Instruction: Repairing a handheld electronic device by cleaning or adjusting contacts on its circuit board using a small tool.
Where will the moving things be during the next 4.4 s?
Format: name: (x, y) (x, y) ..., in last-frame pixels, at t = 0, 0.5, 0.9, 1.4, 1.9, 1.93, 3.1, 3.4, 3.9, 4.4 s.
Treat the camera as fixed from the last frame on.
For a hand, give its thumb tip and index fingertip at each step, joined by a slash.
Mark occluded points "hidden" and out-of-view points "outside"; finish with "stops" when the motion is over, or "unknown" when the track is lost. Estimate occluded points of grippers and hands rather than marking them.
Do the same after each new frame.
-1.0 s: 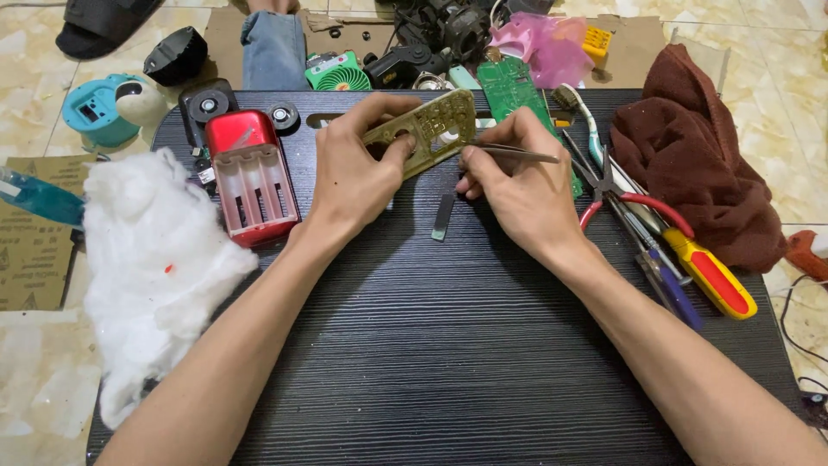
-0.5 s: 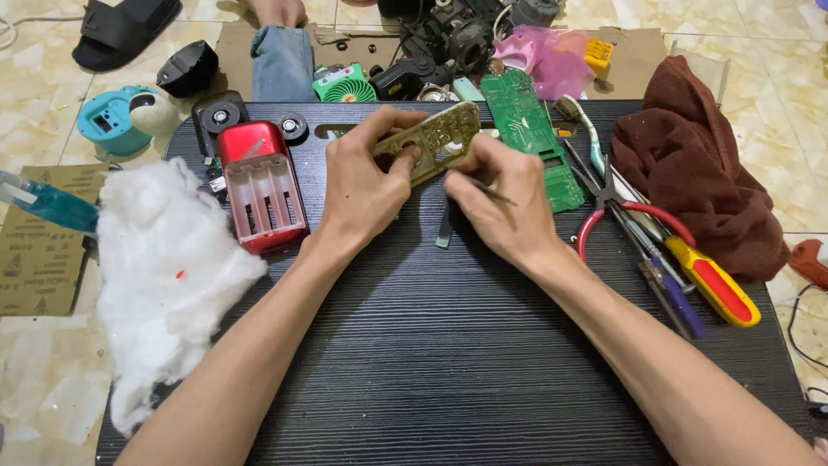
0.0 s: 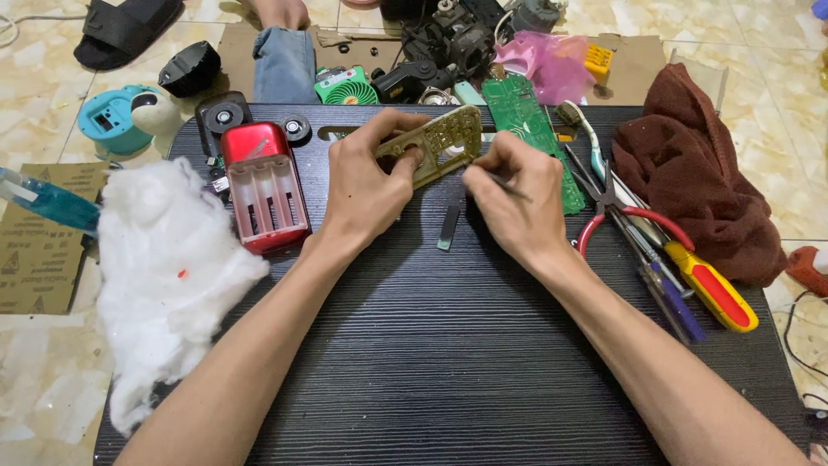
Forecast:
metal tweezers: (503, 185) (504, 185) (493, 184) (501, 186) (483, 188) (479, 191) (491, 189) (482, 189) (478, 192) (514, 170)
left hand: (415, 155)/(429, 119) (418, 155)/(428, 119) (417, 154)/(427, 118) (417, 154)/(427, 119) (417, 155)/(427, 123) (417, 155)/(427, 123) (416, 155)/(426, 124) (418, 156)/(426, 126) (422, 157)/(433, 131) (423, 158)/(438, 136)
right hand: (473, 171)/(474, 176) (472, 169)/(474, 178) (470, 174)/(472, 180) (469, 170)/(472, 171) (459, 177)/(463, 178) (460, 178)/(464, 178) (458, 179)/(458, 179) (456, 177)/(454, 178) (446, 182)/(450, 183) (478, 167)/(482, 167)

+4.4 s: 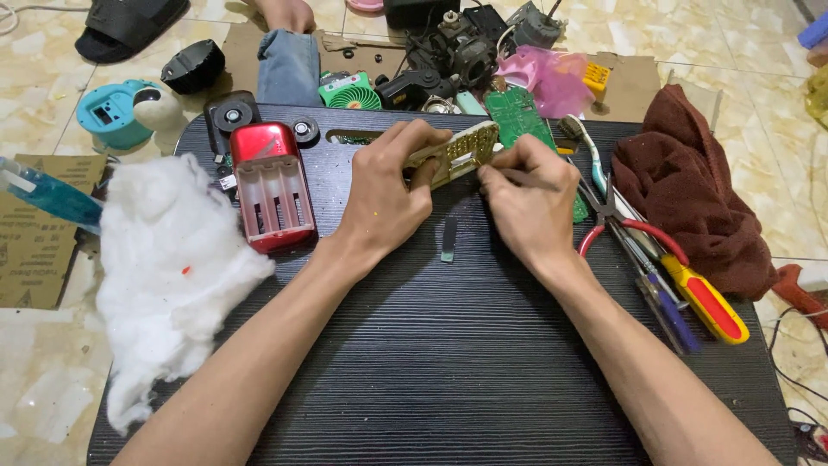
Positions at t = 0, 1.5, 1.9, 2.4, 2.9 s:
metal tweezers: (523, 177) (496, 191) (512, 182) (518, 175) (556, 183)
left hand: (434, 163)/(451, 141) (440, 162)/(456, 146) (437, 162)/(453, 145) (435, 164)/(455, 147) (464, 192)/(436, 158)
right hand: (487, 173)/(491, 173) (465, 182)/(468, 191) (475, 177)/(479, 181) (486, 171)/(491, 173) (499, 170)/(503, 171)

